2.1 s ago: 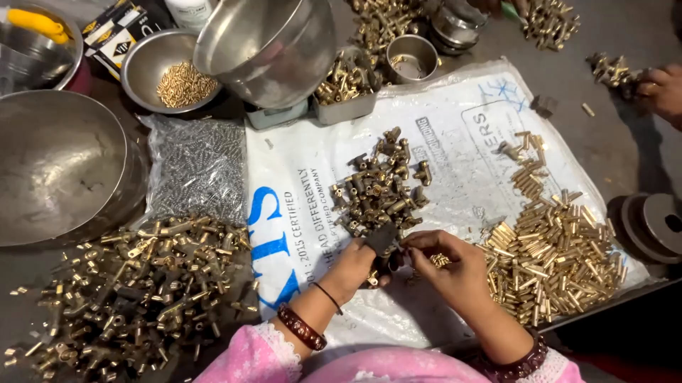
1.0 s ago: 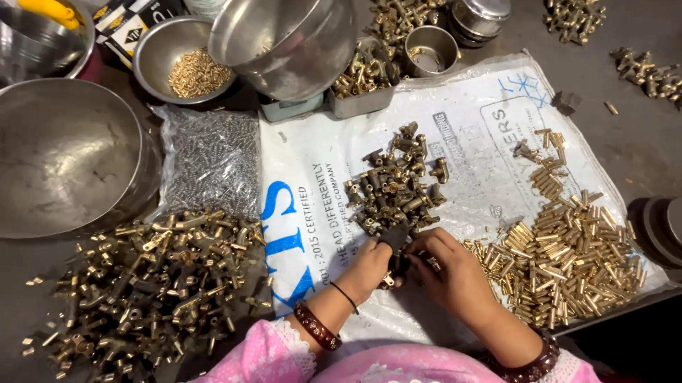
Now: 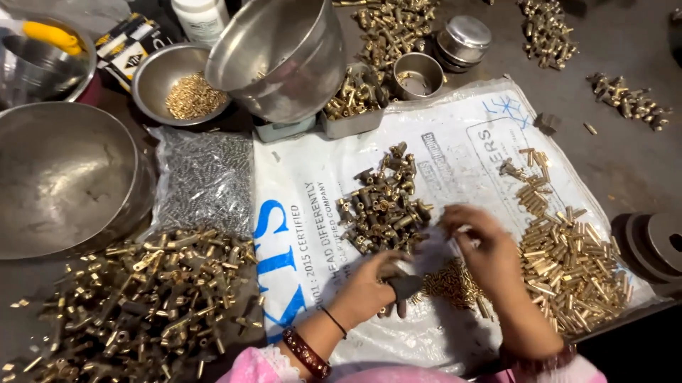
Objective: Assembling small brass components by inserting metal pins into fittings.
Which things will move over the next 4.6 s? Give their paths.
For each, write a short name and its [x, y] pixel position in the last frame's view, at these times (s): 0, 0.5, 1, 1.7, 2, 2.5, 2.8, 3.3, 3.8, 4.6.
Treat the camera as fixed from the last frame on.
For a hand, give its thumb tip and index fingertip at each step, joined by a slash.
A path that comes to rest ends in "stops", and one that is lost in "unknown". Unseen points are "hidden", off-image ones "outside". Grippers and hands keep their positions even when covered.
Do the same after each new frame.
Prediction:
handful of brass fittings: [393, 293] [388, 279] [389, 278] [393, 283] [390, 284] [396, 282] [395, 280] [391, 275] [394, 302] [387, 304]
left hand: [413, 283]/[413, 265] [395, 276]/[406, 263] [403, 275]/[413, 269] [406, 281]/[418, 274] [406, 279]/[416, 273] [410, 280]/[421, 272] [404, 280]/[421, 271] [401, 272]/[417, 269] [403, 316]/[414, 301] [390, 314]/[412, 303]
right hand: [454, 233]/[446, 218] [413, 316]/[409, 299] [468, 293]/[462, 277] [463, 319]/[463, 288] [499, 279]/[497, 261] [455, 286]/[443, 279] [463, 299]/[457, 288] [417, 303]/[421, 285] [426, 311]/[425, 296] [440, 252]/[438, 235]

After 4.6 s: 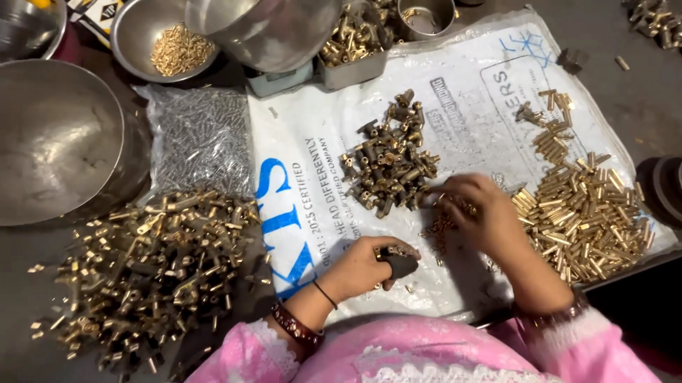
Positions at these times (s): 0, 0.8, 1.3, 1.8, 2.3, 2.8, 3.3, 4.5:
handful of brass fittings: [392, 261] [394, 257] [396, 260] [390, 264] [378, 252] [379, 257] [382, 259] [338, 185]
left hand: [395, 270]/[417, 259] [405, 255]/[415, 249] [401, 268]/[412, 266] [399, 236]/[413, 245] [379, 220]/[398, 238] [378, 228]/[393, 236] [390, 229]/[400, 247] [336, 200]/[344, 175]
right hand: [447, 207]/[444, 189] [445, 234]/[432, 224] [420, 239]/[413, 241] [441, 239]/[438, 227] [426, 252]/[423, 238] [404, 250]/[402, 237] [407, 248]/[408, 240] [524, 229]/[528, 217]

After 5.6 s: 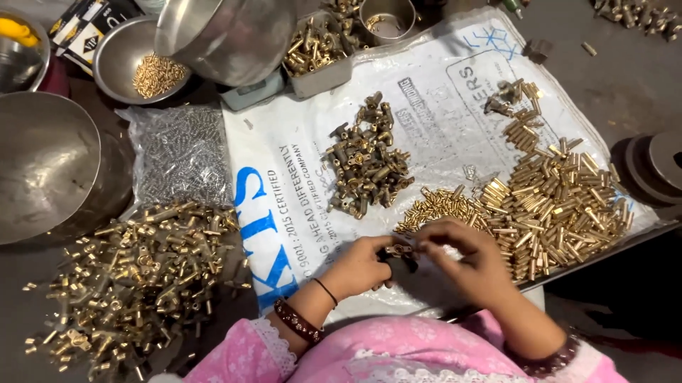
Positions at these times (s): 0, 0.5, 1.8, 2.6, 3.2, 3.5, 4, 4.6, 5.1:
handful of brass fittings: [395, 256] [394, 260] [397, 252] [383, 253] [377, 248] [384, 249] [335, 224] [349, 235] [362, 256]
left hand: [397, 268]/[412, 250] [395, 271]/[410, 256] [394, 268]/[407, 252] [387, 231]/[401, 248] [378, 220]/[392, 245] [383, 223]/[395, 249] [318, 194]/[346, 216] [339, 208]/[360, 223] [362, 225]/[373, 245]
right hand: [427, 249]/[421, 238] [402, 257]/[407, 251] [418, 234]/[412, 225] [428, 280]/[421, 267] [405, 232]/[399, 218] [421, 226]/[418, 214] [380, 234]/[374, 221] [375, 234]/[375, 224] [377, 251]/[380, 240]

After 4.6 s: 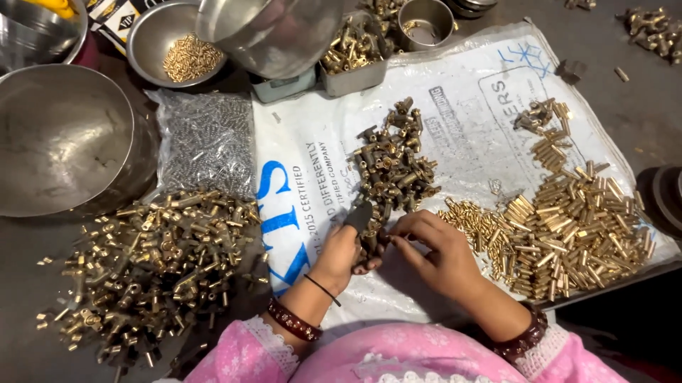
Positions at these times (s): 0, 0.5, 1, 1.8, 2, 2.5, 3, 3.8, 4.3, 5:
handful of brass fittings: [369, 240] [379, 262] [387, 262] [408, 276] [412, 277] [408, 273] [407, 271] [406, 271] [409, 270] [412, 272]
dark brass fitting: hidden hidden hidden hidden hidden [422, 272] [441, 165] stops
left hand: [360, 212]/[380, 229] [381, 231]/[390, 252] [397, 248]/[403, 258] [412, 291]/[431, 281] [413, 288]/[431, 276] [415, 289]/[423, 275] [423, 287]/[425, 273] [407, 287]/[423, 278] [406, 286]/[422, 270] [409, 286]/[419, 278]
right hand: [399, 242]/[400, 231] [398, 259]/[401, 248] [429, 202]/[429, 182] [478, 296]/[471, 282] [473, 285]/[468, 269] [438, 279]/[433, 268] [517, 204]/[521, 192] [454, 249]/[446, 232] [438, 269]/[433, 255] [434, 258]/[430, 250]

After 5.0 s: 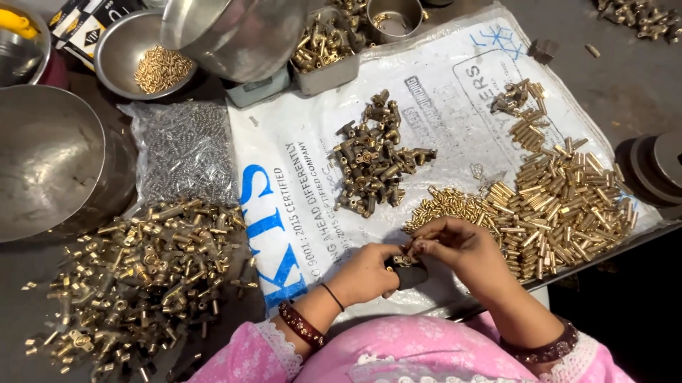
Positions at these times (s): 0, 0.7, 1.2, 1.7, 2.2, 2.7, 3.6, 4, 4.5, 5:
handful of brass fittings: [403, 263] [382, 272] [388, 267] [381, 265] [382, 270] [381, 280] [391, 258] [395, 255] [388, 251] [395, 255]
left hand: [401, 277]/[411, 269] [399, 244]/[403, 271] [398, 241]/[404, 271] [387, 228]/[401, 256] [387, 236]/[401, 253] [396, 240]/[406, 265] [409, 270]/[410, 257] [400, 271]/[402, 257] [397, 261]/[398, 252] [406, 264]/[408, 252]
right hand: [423, 247]/[418, 240] [450, 229]/[445, 220] [428, 245]/[427, 234] [418, 250]/[417, 240] [402, 262]/[405, 252] [406, 263]/[410, 255] [526, 222]/[518, 207] [506, 246]/[496, 225] [514, 253]/[507, 234] [433, 257]/[427, 244]

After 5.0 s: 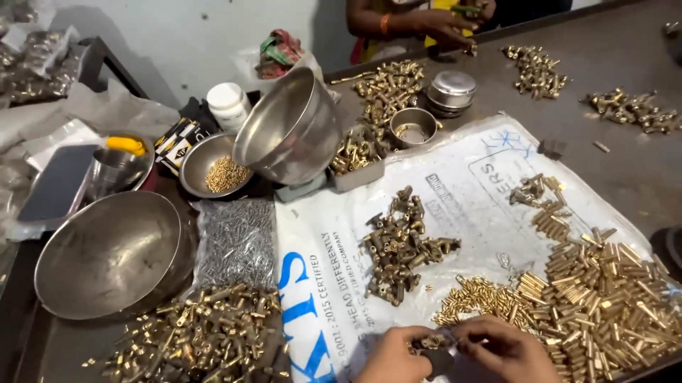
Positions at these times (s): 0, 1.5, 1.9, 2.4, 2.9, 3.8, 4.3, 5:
handful of brass fittings: [429, 345] [428, 343] [417, 337] [419, 342] [423, 344] [406, 336] [401, 338] [411, 341]
left hand: [442, 356]/[444, 342] [444, 355]/[448, 341] [425, 343]/[442, 332] [430, 345]/[441, 342] [430, 357]/[441, 343] [410, 296]/[427, 317] [405, 300]/[420, 310] [427, 342]/[433, 336]
right hand: [471, 350]/[464, 335] [520, 286]/[515, 262] [554, 270]/[547, 254] [531, 261]/[535, 251] [449, 329]/[443, 314] [438, 312]/[435, 303] [421, 326]/[417, 313] [434, 280]/[434, 268]

